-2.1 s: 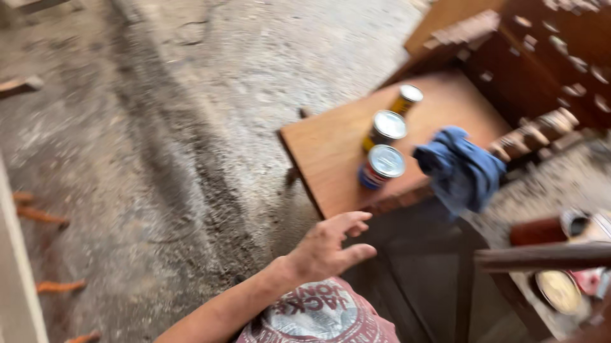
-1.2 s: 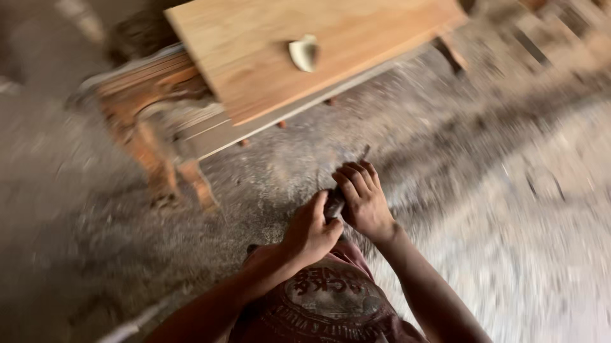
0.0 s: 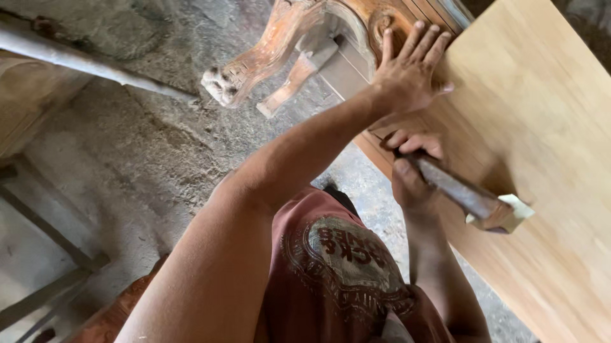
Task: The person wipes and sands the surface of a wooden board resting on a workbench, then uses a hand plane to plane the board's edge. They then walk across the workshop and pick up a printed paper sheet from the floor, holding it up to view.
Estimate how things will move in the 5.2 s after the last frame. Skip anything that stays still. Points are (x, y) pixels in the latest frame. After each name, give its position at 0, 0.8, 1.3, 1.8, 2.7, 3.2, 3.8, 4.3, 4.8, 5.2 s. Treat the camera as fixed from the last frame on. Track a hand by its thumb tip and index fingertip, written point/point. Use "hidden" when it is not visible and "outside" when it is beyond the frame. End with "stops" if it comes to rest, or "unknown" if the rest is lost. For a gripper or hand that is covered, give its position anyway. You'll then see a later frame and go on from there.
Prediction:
chisel with dark wooden handle: (447, 184) (462, 158) (447, 189) (450, 194) (470, 223) (486, 246) (484, 265) (519, 265) (582, 294) (582, 284)
left hand: (452, 86)/(445, 32) (455, 90)/(440, 36) (453, 92)/(442, 39) (456, 93)/(444, 40) (454, 92)/(443, 37) (450, 94)/(443, 43) (438, 81)/(434, 56) (432, 71)/(428, 52) (394, 172)/(409, 143) (384, 175)/(383, 177)
right hand: (398, 164)/(408, 147) (417, 139)/(421, 136) (396, 153)/(403, 153) (405, 161)/(412, 163) (419, 184)/(425, 189) (432, 205)/(439, 212) (437, 222)/(445, 226) (469, 227)/(468, 233) (553, 265)/(551, 263) (526, 250)/(534, 253)

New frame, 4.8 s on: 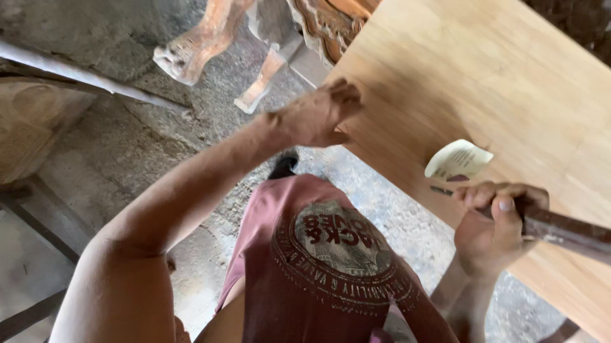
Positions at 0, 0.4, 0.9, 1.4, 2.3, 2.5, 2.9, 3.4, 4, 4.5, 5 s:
chisel with dark wooden handle: (535, 222) (535, 213) (500, 177) (422, 129) (407, 156) (405, 166) (420, 153) (407, 137) (408, 140) (393, 163) (406, 180)
left hand: (351, 137)/(362, 107) (341, 141)/(341, 143) (281, 118)/(274, 96) (402, 51)/(391, 3) (400, 52)/(393, 22) (399, 53)/(393, 22) (398, 48)/(391, 20) (400, 48)/(392, 20) (400, 48)/(392, 21) (398, 51)/(393, 21) (397, 53)/(394, 23)
right hand: (503, 197)/(503, 197) (477, 188)/(486, 190) (458, 181)/(470, 177) (373, 120)/(388, 117) (363, 140)/(374, 137) (360, 146)/(370, 141) (375, 136)/(390, 131) (363, 124)/(377, 122) (365, 126)/(379, 124) (352, 135)/(364, 135) (368, 150)/(376, 149)

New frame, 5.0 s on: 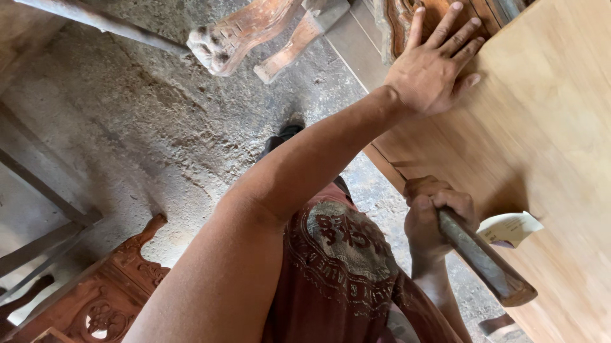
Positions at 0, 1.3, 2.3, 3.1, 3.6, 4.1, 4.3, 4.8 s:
chisel with dark wooden handle: (466, 243) (496, 262) outside outside outside outside outside outside
light wooden board: (530, 157) (530, 157) outside (609, 141) (575, 215) outside outside (565, 34)
small piece of sandpaper with printed back: (509, 229) (509, 229) hidden hidden hidden hidden outside outside
left hand: (475, 76)/(480, 34) (413, 176)/(447, 175) outside outside outside unknown
right hand: (427, 195)/(437, 199) (475, 254)/(514, 253) outside outside outside outside outside outside

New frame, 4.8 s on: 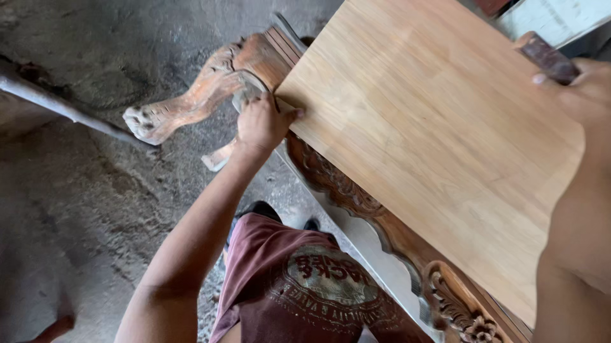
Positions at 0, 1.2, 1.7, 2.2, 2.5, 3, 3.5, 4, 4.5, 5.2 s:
chisel with dark wooden handle: (549, 59) (520, 132) (428, 45) (415, 46) (413, 61) (419, 71) (422, 76) (421, 83) (428, 91) (438, 113)
light wooden board: (439, 148) (377, 187) (381, 206) (375, 199) (374, 199) (378, 189) (378, 189) (377, 190) (374, 184) (379, 194)
small piece of sandpaper with printed back: (284, 105) (316, 136) (340, 118) (338, 116) stops
left hand: (302, 113)/(264, 92) (311, 142)/(298, 116) (345, 119)/(324, 99) (344, 116)/(320, 100) stops
right hand: (527, 90)/(547, 95) (475, 145)/(486, 146) (389, 39)/(395, 44) (378, 45)/(381, 49) (371, 57)/(377, 60) (376, 66)/(381, 68) (378, 72)/(384, 72) (380, 77)/(386, 80) (384, 85)/(390, 86) (395, 105)/(400, 106)

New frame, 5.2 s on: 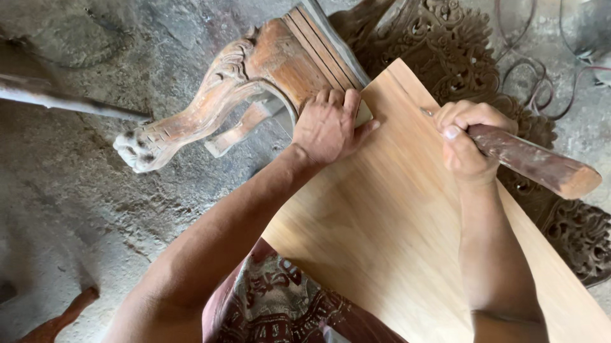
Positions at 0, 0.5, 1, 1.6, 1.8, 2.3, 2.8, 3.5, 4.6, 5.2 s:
chisel with dark wooden handle: (511, 151) (518, 99) (522, 139) (492, 118) (488, 123) (481, 126) (477, 137) (482, 139) (475, 100) (490, 98)
right hand: (453, 128)/(459, 129) (454, 85)/(463, 85) (473, 107)/(480, 101) (438, 96)/(451, 92) (434, 97)/(449, 95) (431, 100)/(445, 98) (423, 105)/(440, 106) (437, 120)/(455, 94) (430, 89)/(445, 86) (450, 85)/(466, 76)

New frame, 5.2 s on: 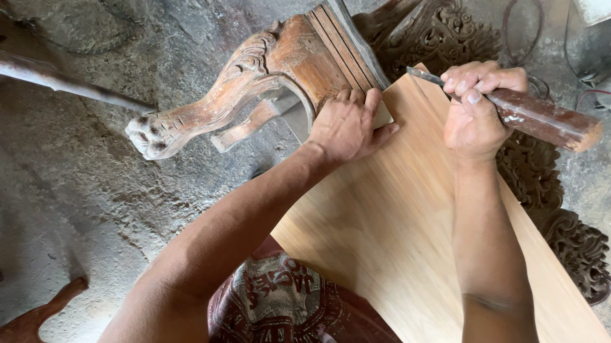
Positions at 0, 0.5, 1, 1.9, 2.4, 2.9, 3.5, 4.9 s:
chisel with dark wooden handle: (511, 108) (508, 113) (542, 159) (266, 207) outside outside outside hidden
light wooden board: (425, 224) (423, 225) (433, 244) (386, 258) stops
left hand: (396, 126)/(364, 105) (395, 126)/(364, 104) (389, 122)/(361, 94) (243, 249)/(253, 244) outside outside outside outside
right hand: (471, 92)/(488, 85) (461, 93)/(479, 88) (495, 142)/(505, 141) (251, 229)/(233, 225) (18, 280)/outside outside outside (39, 312)/(55, 322)

